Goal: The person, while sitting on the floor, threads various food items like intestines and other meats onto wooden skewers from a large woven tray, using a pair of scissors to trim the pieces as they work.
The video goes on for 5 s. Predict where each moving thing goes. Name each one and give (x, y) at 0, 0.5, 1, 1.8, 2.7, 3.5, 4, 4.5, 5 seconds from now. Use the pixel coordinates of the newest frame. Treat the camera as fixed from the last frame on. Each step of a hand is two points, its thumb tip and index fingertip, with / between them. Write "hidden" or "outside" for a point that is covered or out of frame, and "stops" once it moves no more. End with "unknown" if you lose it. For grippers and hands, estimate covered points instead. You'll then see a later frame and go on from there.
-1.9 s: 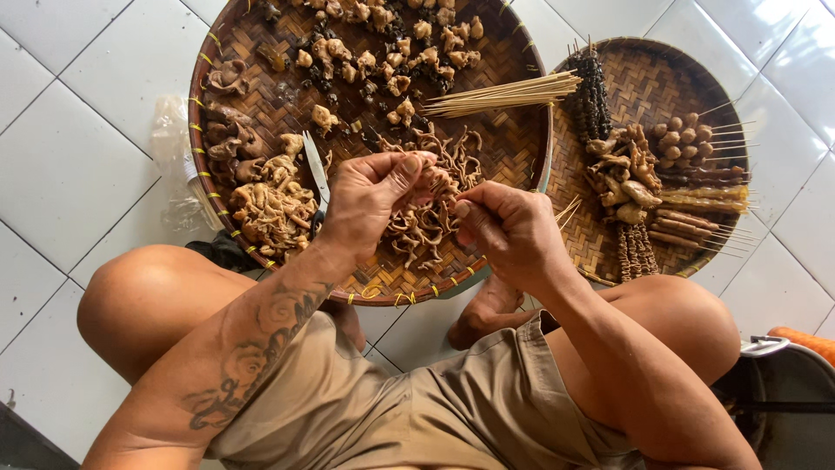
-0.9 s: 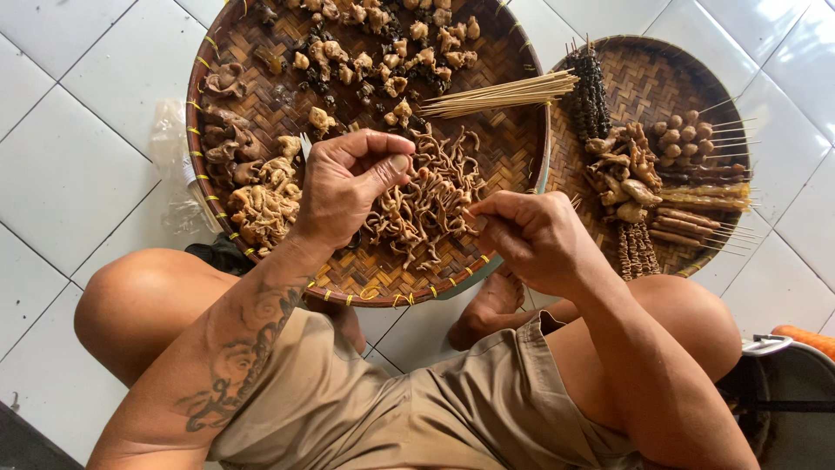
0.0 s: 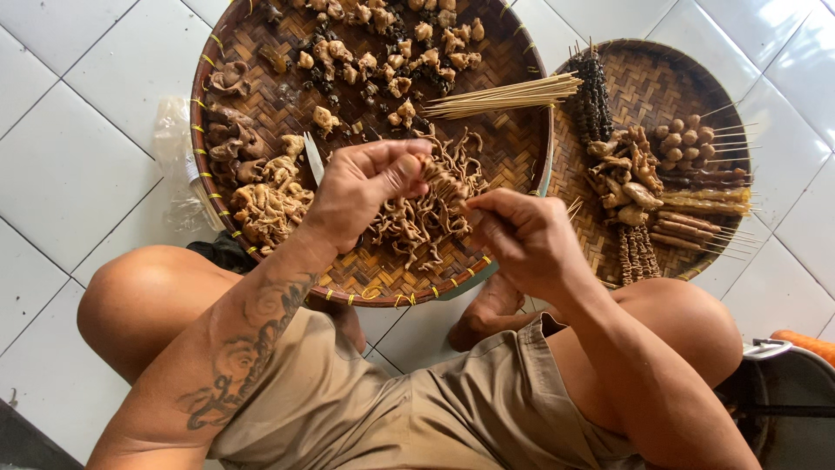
left hand: (415, 158)/(429, 152) (404, 152)/(412, 142) (408, 163)/(424, 150) (419, 182)/(417, 145) (402, 155)/(423, 148) (402, 156)/(405, 123) (404, 159)/(418, 154) (409, 164)/(421, 161) (422, 182)/(424, 147)
right hand: (480, 220)/(455, 216) (494, 219)/(474, 220) (486, 219)/(468, 218) (487, 212)/(469, 214) (483, 216)/(467, 219) (490, 214)/(474, 214) (482, 224)/(472, 228) (484, 218)/(466, 221) (486, 214)/(468, 211)

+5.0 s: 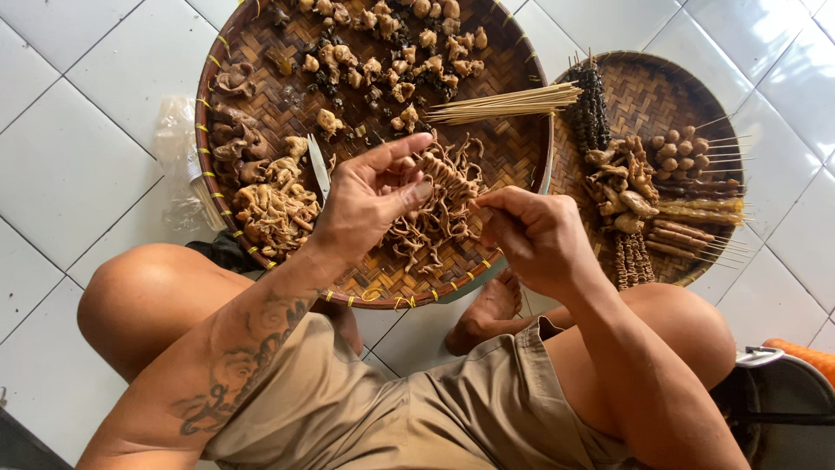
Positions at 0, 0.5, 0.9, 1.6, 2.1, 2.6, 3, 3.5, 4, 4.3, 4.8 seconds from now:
left hand: (428, 184)/(430, 151) (410, 161)/(414, 148) (409, 157)/(423, 159) (405, 161)/(417, 152) (424, 163)/(426, 143) (418, 155)/(422, 141) (427, 179)/(415, 136) (402, 148)/(399, 137) (389, 140)/(404, 137) (404, 156)/(413, 150) (412, 159)/(414, 144)
right hand: (490, 218)/(472, 215) (490, 220)/(476, 223) (482, 225)/(469, 229) (486, 221)/(470, 222) (468, 217)/(449, 220) (457, 212)/(453, 230) (475, 206)/(468, 219) (488, 215)/(477, 229) (484, 220)/(474, 230) (476, 225)/(469, 238) (488, 211)/(481, 227)

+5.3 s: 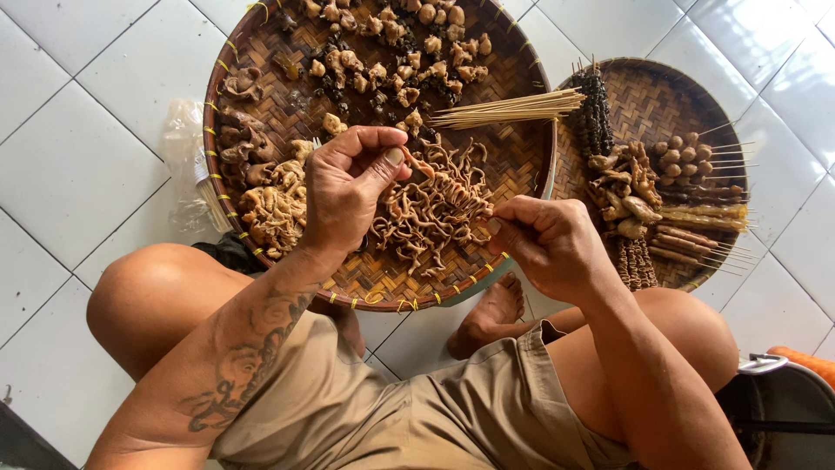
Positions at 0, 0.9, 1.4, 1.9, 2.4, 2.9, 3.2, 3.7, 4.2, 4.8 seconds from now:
left hand: (403, 151)/(405, 143) (423, 172)/(437, 163) (405, 150)/(409, 139) (391, 140)/(409, 142) (414, 162)/(420, 156) (415, 156)/(410, 146) (408, 151)/(414, 143) (404, 151)/(413, 149) (415, 168)/(425, 161) (408, 157)/(418, 148)

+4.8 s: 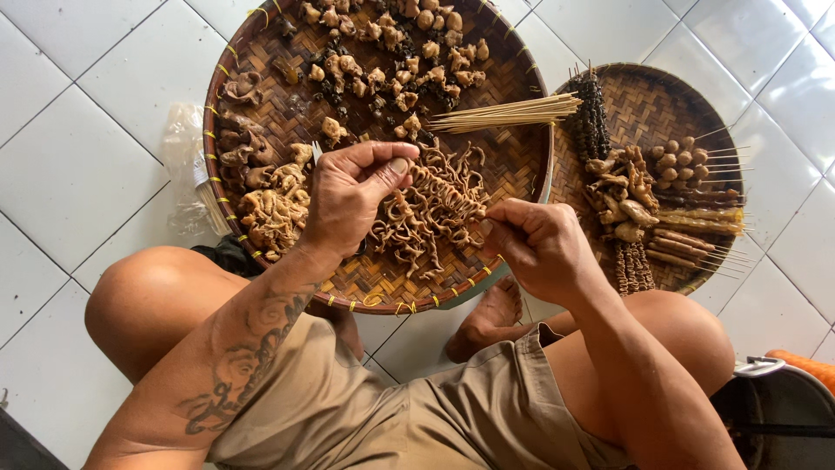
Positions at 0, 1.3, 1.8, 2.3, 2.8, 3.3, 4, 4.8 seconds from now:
wooden skewer threaded with intestine: (453, 197) (411, 168) (411, 177) (419, 178) (448, 171) (444, 179) (442, 181) (447, 173)
left hand: (406, 160)/(416, 151) (422, 167)/(415, 142) (406, 156)/(419, 163) (360, 133)/(390, 158) (381, 135)/(389, 108) (369, 121)/(378, 114) (370, 120)/(383, 116) (383, 132)/(383, 125)
right hand: (484, 227)/(482, 244) (460, 225)/(450, 229) (449, 221)/(447, 239) (454, 217)/(454, 238) (501, 221)/(498, 241) (500, 229)/(499, 247) (496, 222)/(496, 248) (503, 218)/(504, 247)

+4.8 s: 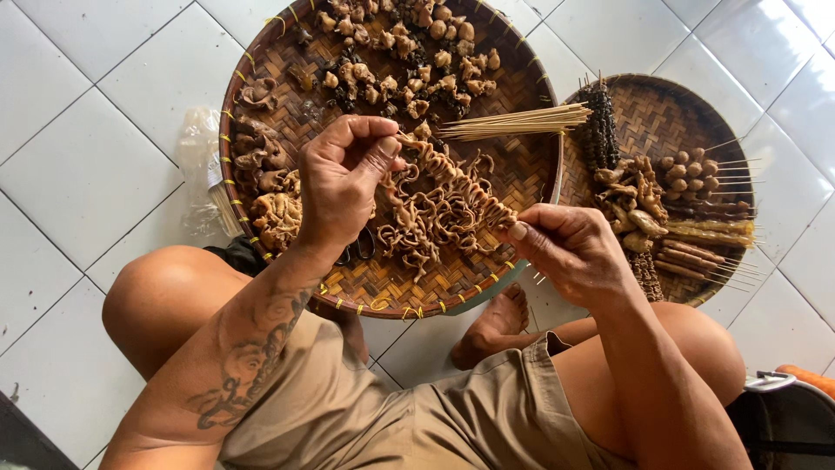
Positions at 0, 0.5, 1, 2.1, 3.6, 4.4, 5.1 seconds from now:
wooden skewer threaded with intestine: (458, 180) (453, 201) (450, 192) (455, 190) (453, 200) (455, 183) (453, 202)
left hand: (396, 139)/(396, 132) (392, 138)/(396, 135) (395, 144)/(402, 142) (388, 138)/(400, 131) (395, 146)/(403, 142) (399, 152)/(417, 153) (393, 138)/(400, 132)
right hand: (512, 225)/(513, 254) (503, 244)/(510, 270) (501, 234)/(501, 259) (508, 232)/(511, 260) (506, 237)/(510, 265) (515, 227)/(512, 249) (503, 239)/(509, 269)

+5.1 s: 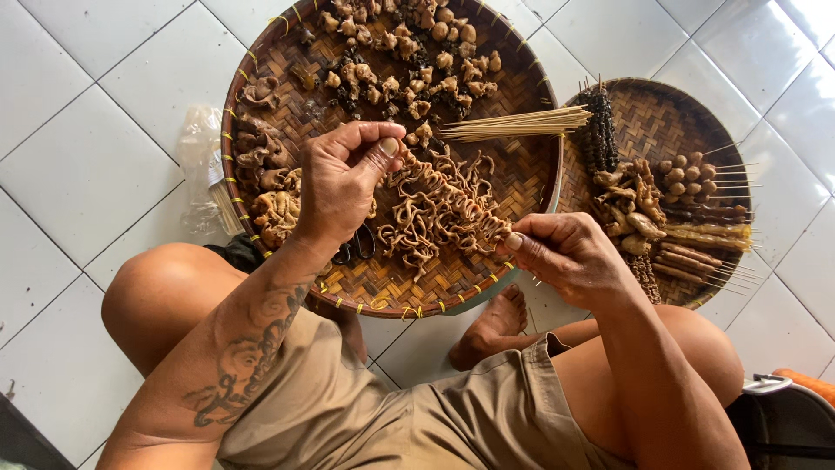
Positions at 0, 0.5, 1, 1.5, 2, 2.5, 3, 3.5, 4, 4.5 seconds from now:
wooden skewer threaded with intestine: (455, 201) (452, 193) (452, 188) (430, 188) (417, 172) (414, 169) (416, 177) (416, 183) (417, 175) (410, 173)
left hand: (397, 136)/(403, 131) (390, 145)/(402, 145) (388, 128)/(402, 126) (412, 152)/(423, 164) (427, 161)/(429, 164) (461, 213)/(450, 179) (410, 157)/(429, 167) (374, 131)/(396, 137) (416, 161)/(427, 172) (413, 156)/(427, 168)
right hand: (504, 238)/(511, 267) (509, 228)/(507, 250) (501, 229)/(500, 251) (478, 232)/(477, 251) (470, 244)/(461, 249) (467, 238)/(462, 243) stops

